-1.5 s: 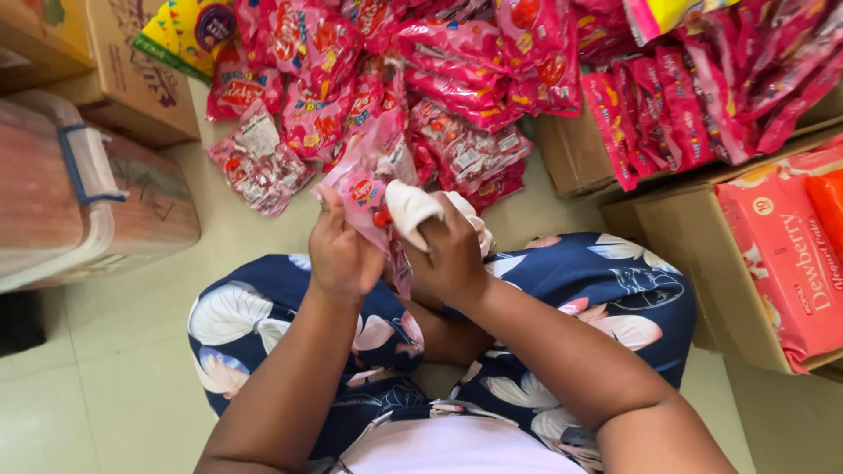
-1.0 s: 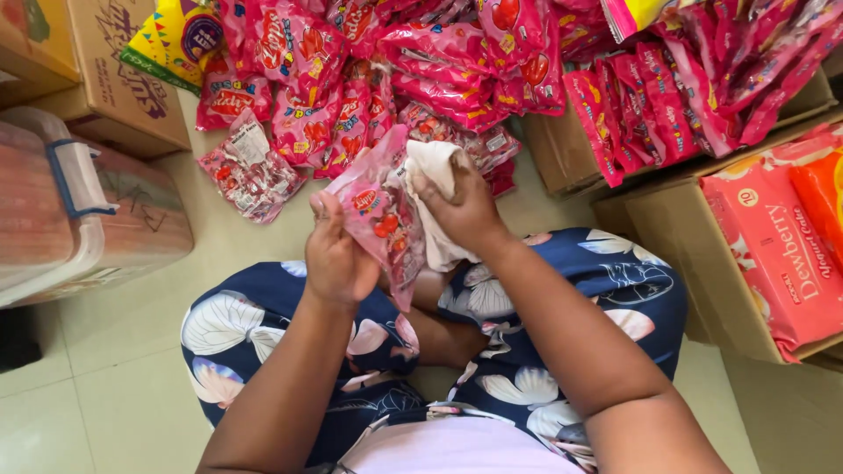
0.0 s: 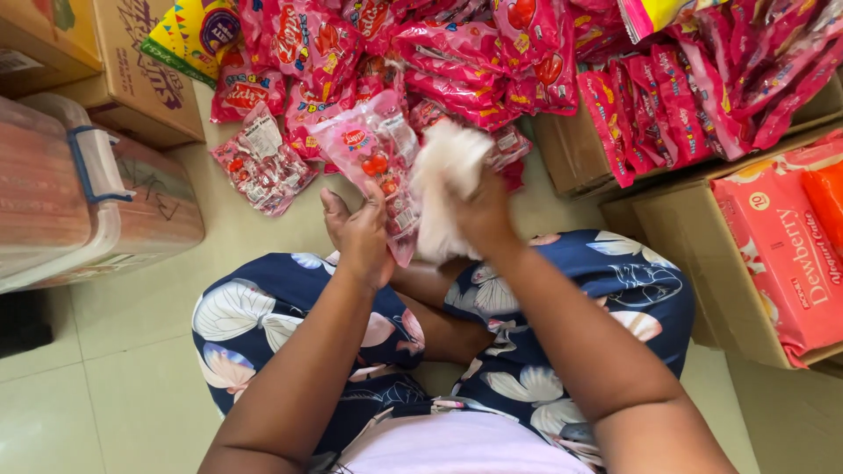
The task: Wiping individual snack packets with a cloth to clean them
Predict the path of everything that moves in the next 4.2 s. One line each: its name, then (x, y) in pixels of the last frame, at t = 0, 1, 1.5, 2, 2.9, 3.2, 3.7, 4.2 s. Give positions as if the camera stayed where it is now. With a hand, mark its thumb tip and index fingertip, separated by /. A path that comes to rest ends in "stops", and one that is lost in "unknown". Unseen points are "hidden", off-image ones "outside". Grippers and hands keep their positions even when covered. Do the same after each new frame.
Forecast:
pink Lipps Pop Stix candy packet: (375, 165) (364, 163) (354, 155) (347, 149) (319, 139) (375, 137) (418, 185) (397, 193)
white wiping cloth: (444, 184) (436, 196) (423, 205) (439, 198) (453, 211) (457, 218) (503, 174) (430, 193)
left hand: (339, 185)/(369, 171) (339, 184)/(349, 177) (319, 186)/(353, 165) (311, 177)/(351, 157) (297, 173)/(330, 136) (341, 193)/(363, 156) (373, 194)/(386, 186) (406, 207)/(400, 176)
right hand: (432, 179)/(437, 175) (417, 200)/(430, 175) (399, 232)/(409, 217) (432, 186)/(431, 171) (465, 163)/(463, 162) (451, 164)/(451, 150) (466, 160)/(491, 133) (421, 205)/(421, 185)

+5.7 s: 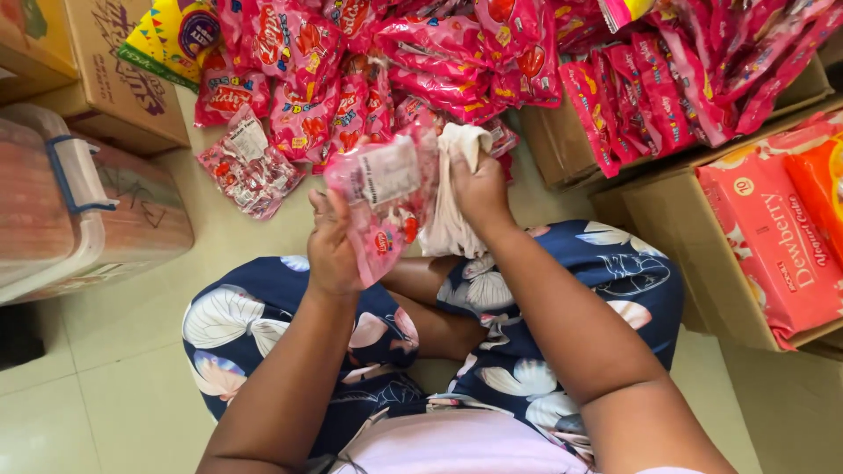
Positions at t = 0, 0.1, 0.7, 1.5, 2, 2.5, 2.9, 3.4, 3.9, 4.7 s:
pink Lipps Pop Stix candy packet: (382, 198) (399, 200) (397, 193) (408, 217) (417, 203) (395, 210) (393, 214) (411, 220) (404, 222) (387, 212)
white wiping cloth: (452, 191) (457, 184) (446, 183) (444, 181) (472, 178) (444, 181) (437, 187) (461, 185) (447, 189) (437, 197)
left hand: (322, 193)/(355, 172) (366, 195)/(375, 158) (322, 197)/(395, 179) (402, 207)/(418, 181) (388, 203)/(415, 195) (374, 195)/(401, 184) (370, 180)/(396, 168) (382, 198)/(407, 186) (401, 191)/(413, 171) (337, 179)/(373, 153)
right hand: (452, 153)/(448, 154) (456, 146)/(453, 147) (445, 159)/(448, 155) (435, 175)/(437, 173) (472, 134)/(471, 129) (434, 172)/(439, 164) (431, 182)/(426, 175) (455, 149)/(454, 145) (438, 165)/(438, 165) (431, 180)/(438, 180)

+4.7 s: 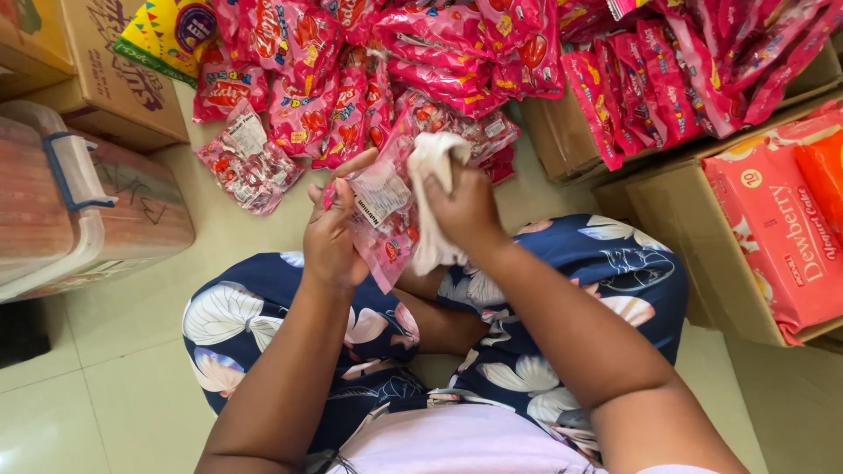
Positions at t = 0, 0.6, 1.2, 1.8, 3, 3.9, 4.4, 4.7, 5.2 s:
pink Lipps Pop Stix candy packet: (382, 211) (384, 200) (388, 204) (384, 203) (329, 173) (305, 193) (267, 219) (260, 226) (347, 169)
white wiping cloth: (433, 195) (469, 179) (470, 169) (455, 174) (471, 179) (485, 201) (420, 180) (397, 218) (450, 275)
left hand: (331, 177)/(368, 150) (325, 183)/(354, 162) (336, 187)/(365, 173) (347, 167)/(312, 175) (241, 170)/(289, 134) (224, 175)/(270, 140) (133, 202)/(181, 136) (112, 214)/(138, 133) (231, 210)/(249, 124)
right hand: (426, 177)/(434, 177) (469, 134)/(474, 140) (465, 147)/(471, 132) (428, 167)/(470, 126) (477, 133)/(485, 120) (512, 135)/(523, 126) (383, 220)/(415, 148) (361, 226)/(371, 209) (421, 191)/(418, 133)

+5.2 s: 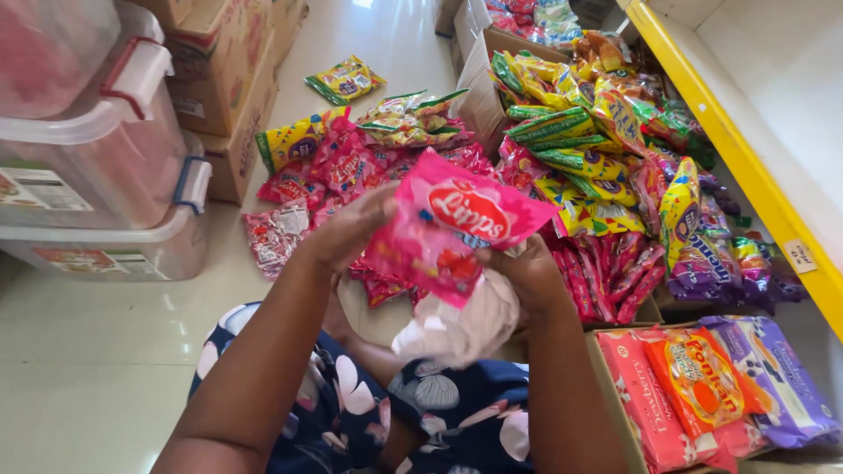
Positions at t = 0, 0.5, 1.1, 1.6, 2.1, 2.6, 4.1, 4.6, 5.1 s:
pink Lipps Pop Stix candy packet: (450, 226) (411, 217) (412, 214) (410, 216) (417, 223) (408, 227) (411, 246) (408, 252) (406, 242)
white wiping cloth: (464, 320) (473, 292) (497, 255) (423, 226) (415, 250) (475, 258) (439, 261) (430, 264) (420, 267)
left hand: (404, 207)/(408, 181) (376, 211)/(391, 220) (381, 212)/(385, 215) (390, 231)/(399, 238) (397, 240)/(401, 239) (328, 236)/(370, 234) (390, 235)/(398, 238) (399, 239)/(404, 239) (401, 236)/(407, 231)
right hand: (476, 260)/(486, 232) (498, 234)/(495, 240) (509, 245)/(532, 229) (414, 250)/(408, 231) (418, 245)/(422, 229) (508, 223)/(515, 213) (443, 237)/(447, 218) (436, 240)/(437, 219) (427, 242)/(430, 218)

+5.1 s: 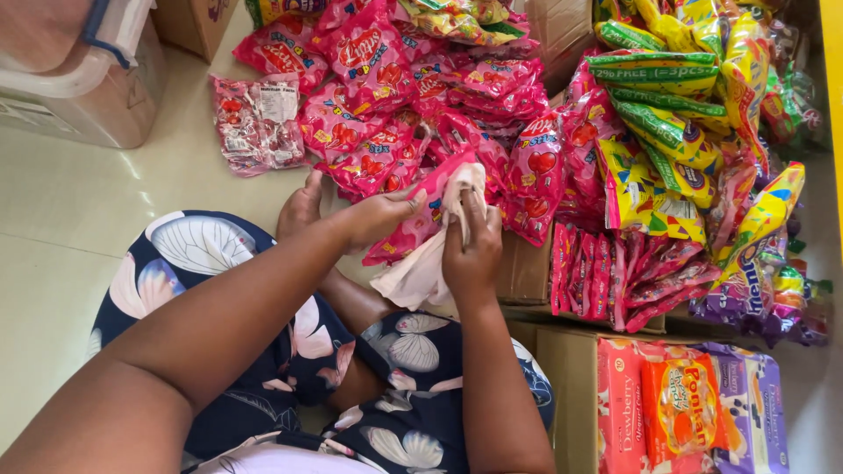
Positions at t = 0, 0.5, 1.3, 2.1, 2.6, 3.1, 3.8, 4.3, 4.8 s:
pink Lipps Pop Stix candy packet: (421, 211) (422, 185) (425, 183) (419, 160) (413, 164) (392, 144) (380, 131) (425, 198) (386, 142)
white wiping cloth: (435, 250) (470, 256) (501, 256) (412, 237) (404, 239) (408, 244) (406, 255) (431, 261) (396, 262)
left hand: (418, 204)/(426, 194) (378, 198)/(405, 164) (379, 148)/(394, 161) (396, 169)/(411, 179) (384, 155)/(410, 177) (366, 136)/(396, 141) (344, 119)/(378, 128) (406, 184)/(418, 193) (356, 129)/(380, 138)
right hand: (450, 219)/(461, 188) (504, 220)/(520, 196) (562, 223)/(576, 205) (410, 237)/(405, 206) (405, 238)/(403, 203) (421, 226)/(425, 193) (418, 231)/(420, 197) (457, 214)/(470, 190) (400, 235)/(405, 201)

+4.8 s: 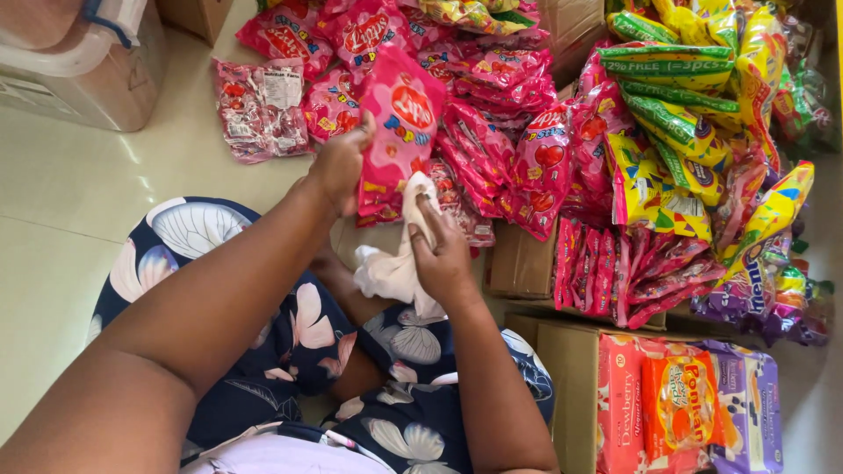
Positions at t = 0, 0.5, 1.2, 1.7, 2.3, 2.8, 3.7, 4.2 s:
pink Lipps Pop Stix candy packet: (398, 134) (429, 179) (388, 123) (393, 123) (405, 131) (422, 171) (419, 156) (428, 167)
white wiping cloth: (404, 257) (434, 255) (398, 255) (385, 231) (384, 231) (437, 253) (554, 247) (524, 223)
left hand: (368, 121)/(391, 130) (400, 162)/(412, 174) (352, 109)/(375, 120) (357, 122)/(373, 133) (388, 129)/(367, 147) (392, 156)/(405, 167) (386, 125)/(408, 150) (402, 140)/(419, 163)
right hand: (410, 229)/(415, 195) (461, 212)/(476, 184) (404, 227)/(413, 196) (388, 233)/(381, 197) (384, 235)/(379, 194) (465, 218)/(479, 190) (624, 252)/(628, 230) (500, 227)/(527, 197)

